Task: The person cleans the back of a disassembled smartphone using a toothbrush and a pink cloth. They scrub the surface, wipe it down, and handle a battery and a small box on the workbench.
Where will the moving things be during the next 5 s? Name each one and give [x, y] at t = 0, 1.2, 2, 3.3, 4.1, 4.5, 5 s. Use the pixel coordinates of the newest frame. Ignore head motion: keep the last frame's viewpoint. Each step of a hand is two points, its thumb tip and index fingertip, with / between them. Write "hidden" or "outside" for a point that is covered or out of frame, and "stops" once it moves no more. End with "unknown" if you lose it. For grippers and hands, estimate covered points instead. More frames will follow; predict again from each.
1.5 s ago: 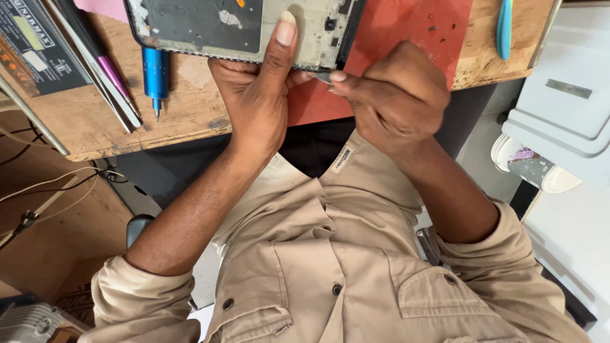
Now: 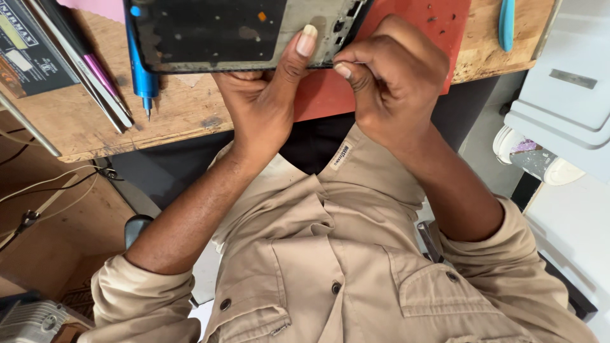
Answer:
small metal scalpel blade: [332, 65] [353, 55] [359, 49] hidden [354, 20] [376, 29] [362, 34]
left hand: [304, 45]/[308, 48] [306, 45]/[310, 49] [308, 45]/[313, 45] [299, 36]/[299, 27] [301, 34]/[306, 35] [299, 38]/[300, 27] [297, 35]/[299, 29]
right hand: [333, 57]/[346, 59] [340, 50]/[348, 56] [344, 42]/[349, 56] [327, 56]/[333, 60] [336, 54]/[349, 53] [371, 50]/[373, 60] [322, 48]/[331, 52]

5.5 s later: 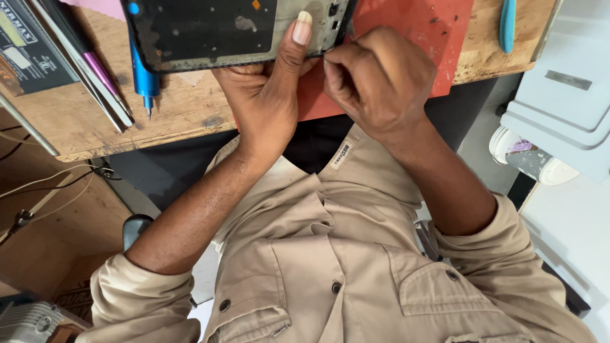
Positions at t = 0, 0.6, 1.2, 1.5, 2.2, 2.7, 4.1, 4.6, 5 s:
disassembled smartphone frame: [238, 29] [240, 30] [243, 31] [240, 33] [230, 29] [226, 24] outside outside outside
small metal scalpel blade: [350, 38] [353, 41] [353, 15] [355, 12] [464, 29] hidden [422, 4] stops
blue and green toothbrush: [508, 19] [508, 19] [508, 19] [508, 19] [508, 19] [508, 19] [398, 100] [379, 100] [369, 92]
left hand: [301, 35]/[308, 40] [303, 37]/[304, 30] [307, 38]/[312, 44] [303, 42]/[309, 50] [295, 40]/[293, 26] [287, 34]/[285, 26] [309, 40]/[289, 11] [312, 49]/[288, 21] [315, 48]/[287, 20]
right hand: [331, 52]/[341, 53] [331, 55]/[343, 54] [334, 53]/[344, 47] [342, 54]/[350, 55] [445, 8]/[448, 37] [341, 97]/[341, 89] [431, 117]/[397, 84] [416, 114]/[370, 92] [416, 94]/[357, 84]

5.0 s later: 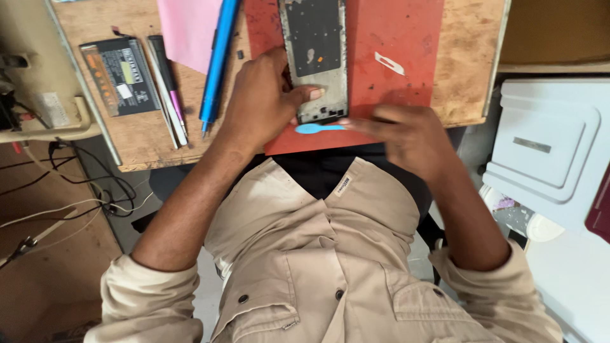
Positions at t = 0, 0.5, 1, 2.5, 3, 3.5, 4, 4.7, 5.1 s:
disassembled smartphone frame: [315, 55] [310, 60] [317, 76] [319, 91] [319, 86] [320, 89] [320, 91] [313, 84] [309, 91]
blue and green toothbrush: [360, 127] [391, 111] [457, 102] [436, 77] [419, 85] [393, 101] [391, 109] [433, 54] [407, 54]
left hand: [321, 93]/[302, 75] [319, 96]/[301, 73] [311, 104]/[300, 74] [294, 101]/[299, 73] [294, 96]/[299, 72] [296, 99]/[295, 77] [291, 97]/[295, 76] [312, 122]/[299, 93] [332, 170]/[326, 105]
right hand: [396, 132]/[351, 121] [429, 114]/[381, 100] [483, 113]/[456, 91] [458, 85]/[445, 68] [439, 101]/[423, 74] [394, 112]/[395, 85] [393, 117]/[391, 87] [437, 59]/[435, 43] [419, 51]/[401, 46]

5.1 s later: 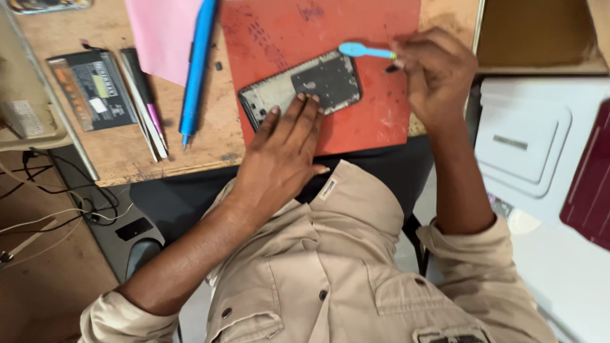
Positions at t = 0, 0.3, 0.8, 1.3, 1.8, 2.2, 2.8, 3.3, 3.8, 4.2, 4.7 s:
disassembled smartphone frame: [299, 92] [300, 89] [301, 93] [304, 92] [307, 90] [309, 84] [311, 81] [308, 81] [313, 80] [315, 79] [315, 73]
blue and green toothbrush: [396, 56] [380, 54] [359, 53] [389, 67] [343, 121] [329, 121] [316, 127] [349, 111] [321, 147] [319, 148] [305, 155]
left hand: [324, 171]/[317, 106] [326, 173]/[319, 106] [324, 171]/[318, 108] [326, 160]/[323, 106] [288, 145]/[251, 77] [299, 145]/[252, 80] [303, 141]/[253, 79] stops
right hand: [409, 53]/[391, 48] [399, 48]/[380, 46] [367, 46]/[344, 47] [395, 67]/[387, 59] [345, 130]/[339, 127] [335, 130]/[328, 120] [323, 134]/[317, 129] [353, 118]/[346, 94] [347, 158]/[321, 123] [350, 158]/[326, 120] [324, 152]/[313, 132]

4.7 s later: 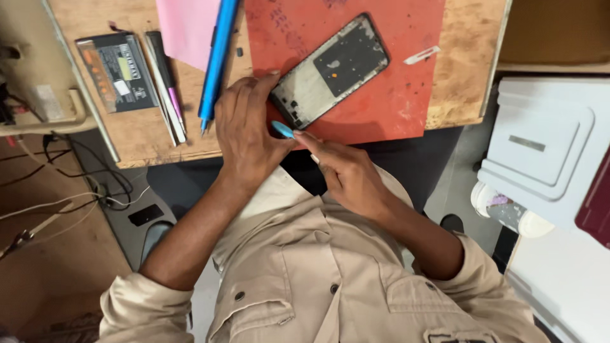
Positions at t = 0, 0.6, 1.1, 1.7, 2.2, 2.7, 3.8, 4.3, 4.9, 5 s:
blue and green toothbrush: [315, 153] [356, 126] [350, 105] [333, 106] [343, 101] [381, 68] [385, 63] [401, 89] [396, 83] [375, 41]
left hand: [316, 140]/[271, 79] [315, 141]/[270, 81] [316, 141]/[267, 78] [308, 142]/[266, 75] [309, 140]/[266, 78] [306, 131]/[270, 84] [304, 132]/[271, 95] [308, 131]/[275, 90] stops
right hand: [334, 151]/[324, 131] [357, 149]/[340, 108] [346, 127]/[337, 100] [337, 118]/[322, 84] [345, 115]/[333, 81] [369, 81]/[366, 52] [403, 59]/[390, 26] [396, 82]/[386, 56] [394, 83]/[385, 59] [385, 44]/[372, 19]

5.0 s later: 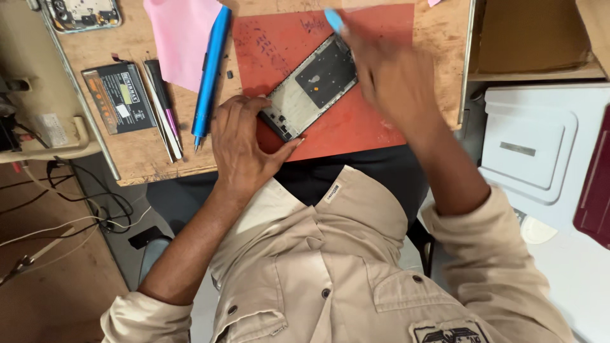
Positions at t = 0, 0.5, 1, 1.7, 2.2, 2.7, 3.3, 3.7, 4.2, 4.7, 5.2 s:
disassembled smartphone frame: [312, 88] [330, 92] [344, 98] [296, 102] stops
small metal scalpel blade: [399, 68] [399, 68] [399, 68] [399, 68] [399, 68] [399, 68] [400, 69] [399, 69] [398, 65] [322, 164] [314, 176]
blue and green toothbrush: [356, 53] [394, 129] [388, 92] [366, 67] stops
left hand: [300, 138]/[267, 101] [320, 147]/[265, 113] [283, 178]/[282, 183] [227, 167]/[245, 64] [399, 207]/[393, 74] [326, 151]/[347, 103] [232, 162]/[222, 162] [253, 163]/[245, 163] [278, 170]/[275, 166] [309, 191]/[296, 155] [303, 187]/[308, 182]
right hand: [366, 56]/[352, 34] [379, 120]/[374, 97] [367, 89]/[364, 71] [236, 196]/[212, 109] [350, 82]/[362, 16] [408, 74]/[416, 44] [417, 68]/[416, 61] [416, 73]/[424, 70] [410, 70]/[417, 70] [337, 168]/[336, 161] [312, 181]/[320, 174]

